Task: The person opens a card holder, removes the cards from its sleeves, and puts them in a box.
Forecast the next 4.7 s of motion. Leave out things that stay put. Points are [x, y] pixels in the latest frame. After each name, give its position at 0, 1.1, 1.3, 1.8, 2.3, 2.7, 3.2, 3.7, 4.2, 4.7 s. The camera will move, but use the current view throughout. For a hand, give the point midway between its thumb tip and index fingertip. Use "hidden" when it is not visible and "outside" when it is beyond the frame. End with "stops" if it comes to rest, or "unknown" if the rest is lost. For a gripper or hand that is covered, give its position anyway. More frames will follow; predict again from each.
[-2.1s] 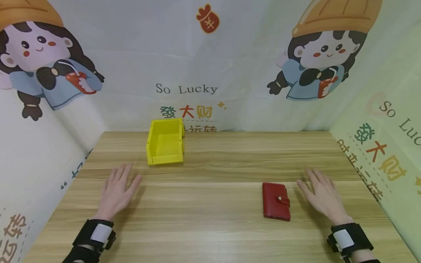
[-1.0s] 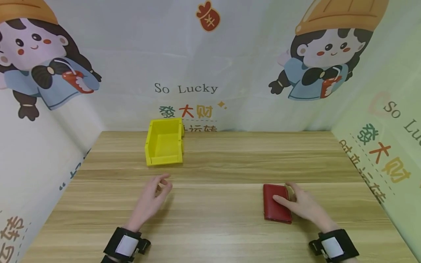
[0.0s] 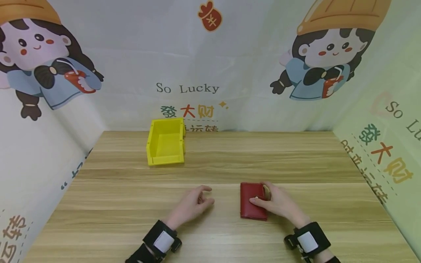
red card holder: [253, 202] [235, 201] [230, 200] [222, 197] stops
left hand: [208, 190] [221, 187] [217, 187] [212, 183] stops
right hand: [248, 186] [231, 185] [227, 186] [222, 188] [218, 188] [218, 187] [218, 187] [219, 187] [223, 186] [235, 184]

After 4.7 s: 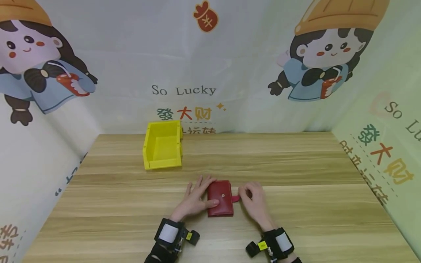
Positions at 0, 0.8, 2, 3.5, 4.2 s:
red card holder: [220, 199] [220, 198] [221, 198] [211, 199] [211, 199]
left hand: [211, 186] [212, 186] [217, 186] [189, 183] [194, 189]
right hand: [234, 187] [231, 185] [223, 187] [220, 187] [219, 187]

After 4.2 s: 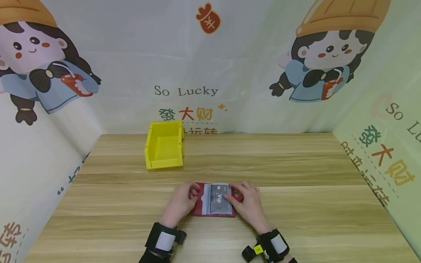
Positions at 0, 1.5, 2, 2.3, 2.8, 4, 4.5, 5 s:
black VIP card: [220, 199] [219, 199] [219, 198] [217, 198] [216, 199] [184, 170] [169, 148] [168, 145]
left hand: [195, 189] [206, 190] [206, 190] [205, 190] [205, 192] [175, 165] [162, 146] [161, 140]

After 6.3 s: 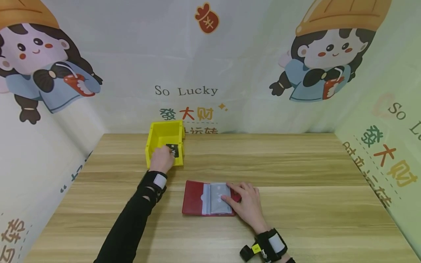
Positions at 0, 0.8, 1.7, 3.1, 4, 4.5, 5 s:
left hand: [169, 154] [168, 153] [189, 171] [206, 188] [206, 188] [206, 189] [208, 192]

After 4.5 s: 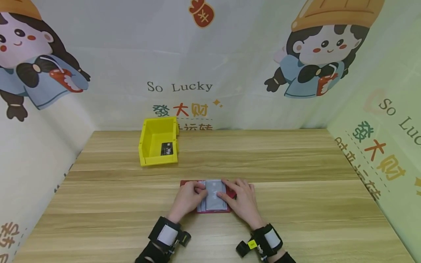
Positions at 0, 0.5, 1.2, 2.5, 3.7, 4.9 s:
black VIP card: hidden hidden hidden [216, 195] [215, 196] [200, 192]
left hand: [202, 186] [203, 190] [207, 188] [198, 187] [201, 190] [192, 183]

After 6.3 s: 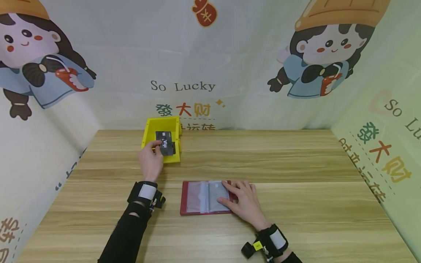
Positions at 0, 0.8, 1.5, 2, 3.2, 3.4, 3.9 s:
black VIP card: [164, 143] [170, 147] [177, 154] stops
yellow plastic box: [161, 141] [162, 142] [170, 147] stops
left hand: [159, 143] [166, 147] [176, 155] [175, 157] [196, 186] [196, 184] [189, 187]
right hand: [215, 187] [215, 186] [215, 187] [216, 185] [208, 187] [202, 190] [211, 187]

